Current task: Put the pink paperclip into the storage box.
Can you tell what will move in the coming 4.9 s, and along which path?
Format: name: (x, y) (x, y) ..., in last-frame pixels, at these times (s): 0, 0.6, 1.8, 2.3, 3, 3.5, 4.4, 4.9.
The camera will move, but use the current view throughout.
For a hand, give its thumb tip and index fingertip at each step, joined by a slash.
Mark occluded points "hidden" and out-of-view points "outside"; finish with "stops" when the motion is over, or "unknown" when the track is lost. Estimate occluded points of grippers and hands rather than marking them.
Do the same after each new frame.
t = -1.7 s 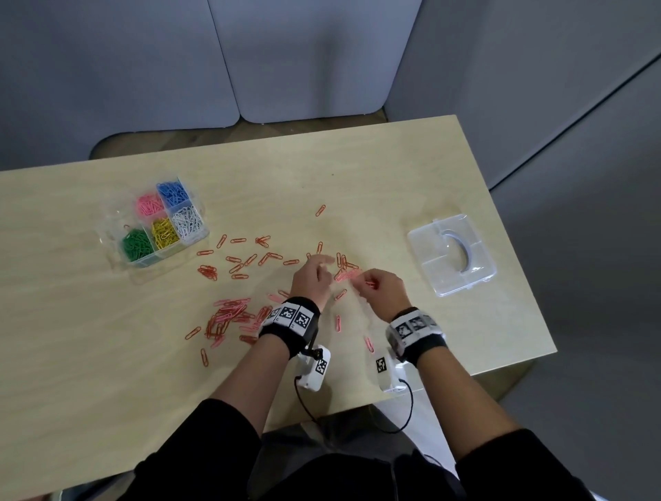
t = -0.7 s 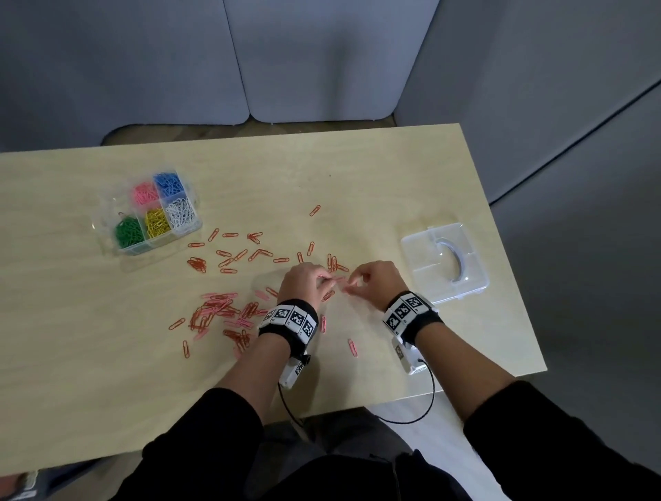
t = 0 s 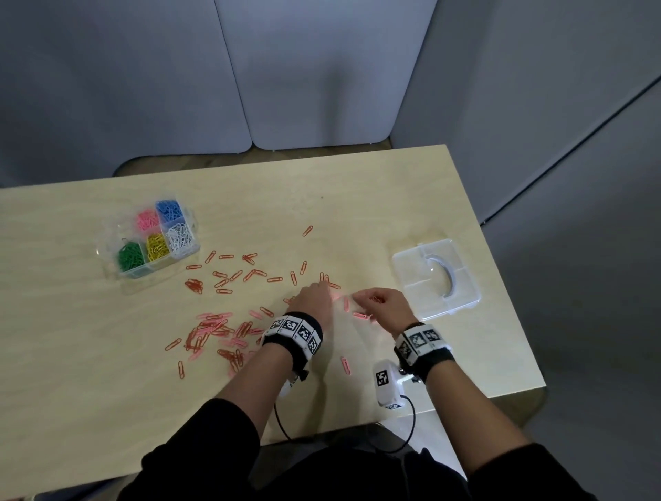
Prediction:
bunch of pink paperclips: (362, 315) (363, 309) (336, 364) (273, 349) (253, 327) (240, 311) (143, 207) hidden
left hand: (326, 293)/(326, 291) (313, 291)/(310, 309) (303, 348)/(305, 355) (198, 350)/(210, 333) (187, 329)/(192, 324) (197, 329)/(193, 329) (124, 209)/(131, 211) (132, 209)/(143, 193)
right hand: (355, 296)/(355, 299) (352, 292)/(348, 283) (333, 366)/(342, 371) (262, 344)/(248, 339) (232, 338)/(238, 344) (224, 302)/(215, 305) (153, 206)/(144, 198) (221, 219)/(201, 213)

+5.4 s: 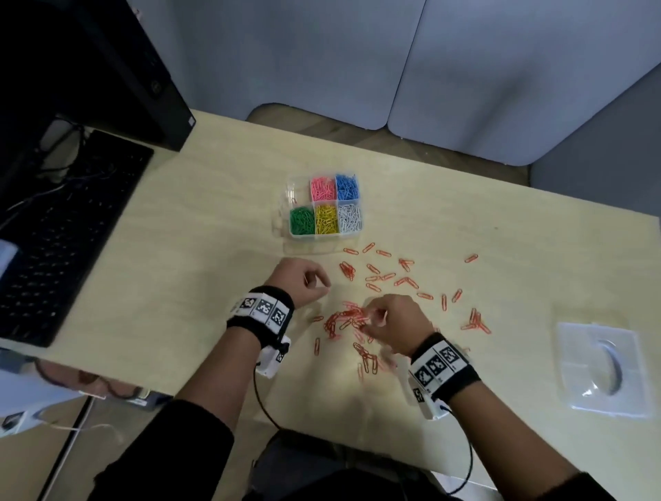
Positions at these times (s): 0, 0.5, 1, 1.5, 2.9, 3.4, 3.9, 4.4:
bunch of pink paperclips: hidden hidden (378, 322) (383, 316) (385, 301) (377, 273) (376, 289) (405, 325)
left hand: (325, 291)/(329, 285) (334, 318)/(335, 319) (343, 318)/(337, 316) (335, 299)/(329, 306) (339, 346)/(331, 336) (336, 324)/(329, 325) (327, 320)/(337, 328) (363, 340)/(364, 332)
right hand: (363, 326)/(363, 319) (368, 320)/(370, 326) (376, 328)/(373, 323) (366, 316)/(371, 323) (380, 297)/(373, 290) (360, 279)/(366, 276) (379, 284)/(379, 288) (394, 331)/(395, 322)

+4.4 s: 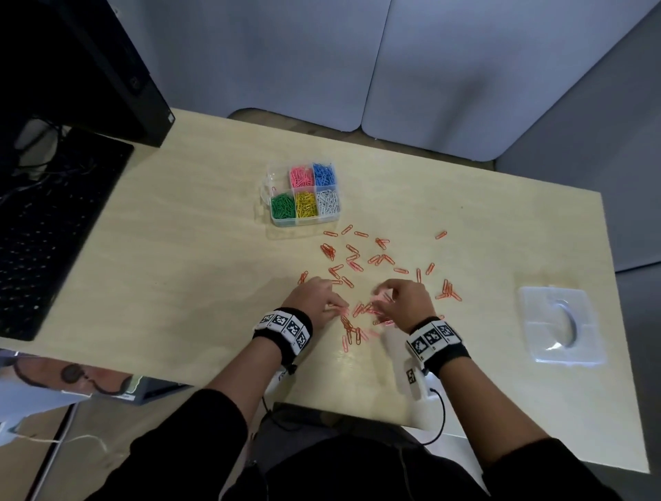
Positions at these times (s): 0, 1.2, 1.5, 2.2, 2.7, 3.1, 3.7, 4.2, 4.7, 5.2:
bunch of pink paperclips: (384, 296) (394, 314) (391, 314) (366, 308) (369, 300) (380, 303) (384, 316) (385, 326) (406, 337) (428, 349)
left hand: (346, 312)/(347, 305) (332, 285)/(334, 283) (346, 303)/(346, 307) (332, 294)/(334, 293) (336, 265)/(330, 278) (347, 254)/(358, 255) (348, 257)/(340, 270) (345, 333)/(327, 340) (347, 340)/(340, 346) (337, 327)/(331, 334)
right hand: (375, 302)/(375, 294) (378, 308)/(381, 313) (384, 299)/(374, 298) (367, 300)/(368, 304) (351, 304)/(359, 304) (366, 304)/(374, 306) (377, 302)/(373, 304) (362, 337)/(373, 331) (374, 330)/(379, 338) (423, 337)/(411, 329)

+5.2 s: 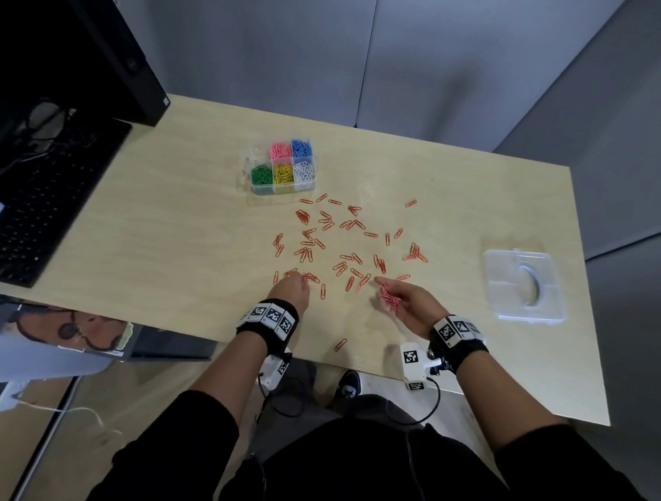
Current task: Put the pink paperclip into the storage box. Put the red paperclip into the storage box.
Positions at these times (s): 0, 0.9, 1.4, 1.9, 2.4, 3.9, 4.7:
bunch of pink paperclips: (390, 299) (379, 289) (320, 186) (296, 131) (279, 143) hidden hidden
left hand: (306, 279)/(302, 287) (293, 270)/(290, 280) (270, 149)/(265, 166) (283, 124)/(284, 140) (250, 99)/(273, 117) (257, 155)/(253, 157) (283, 217)/(274, 200)
right hand: (385, 286)/(375, 281) (368, 281)/(372, 283) (311, 178)/(316, 179) (298, 122)/(301, 135) (280, 134)/(286, 142) (335, 163)/(362, 141) (384, 205)/(390, 185)

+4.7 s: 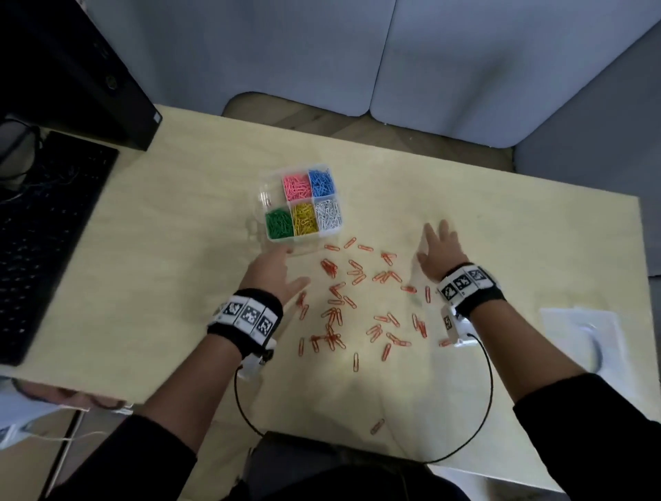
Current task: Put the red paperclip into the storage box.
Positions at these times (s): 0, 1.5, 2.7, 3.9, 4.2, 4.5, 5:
bunch of red paperclips: hidden hidden hidden (353, 299) (298, 204) (273, 182) (272, 193)
bunch of red paperclips: hidden hidden hidden (401, 323) (402, 282) (374, 219) (288, 160)
left hand: (308, 280)/(295, 256) (372, 349)/(348, 311) (363, 347)/(334, 294) (363, 303)/(362, 294) (306, 214)/(299, 203) (279, 182)/(278, 175) (256, 181)/(258, 170)
right hand: (421, 252)/(428, 225) (435, 340)/(426, 324) (381, 314)/(363, 284) (403, 319)/(399, 316) (406, 284)/(397, 282) (381, 217)/(372, 213) (288, 165)/(291, 163)

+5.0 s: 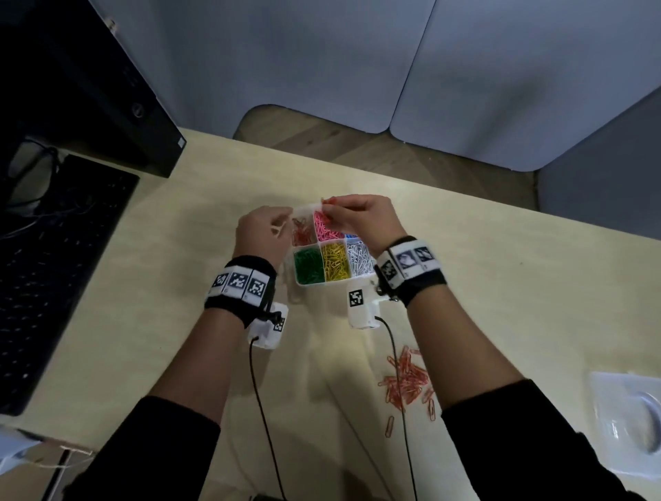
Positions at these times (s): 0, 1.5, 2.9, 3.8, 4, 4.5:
bunch of red paperclips: (406, 380) (405, 386) (304, 234) (300, 228) stops
bunch of red paperclips: hidden (442, 386) (411, 285) (299, 224) hidden hidden
left hand: (288, 221)/(290, 209) (419, 421)/(418, 370) (308, 224)/(309, 219) (274, 274)/(284, 267) (320, 340)/(327, 319) (391, 419)/(386, 349)
right hand: (327, 211)/(328, 206) (422, 432)/(448, 369) (412, 286)/(406, 278) (299, 216)/(302, 225) (349, 233)/(339, 233) (420, 387)/(405, 370)

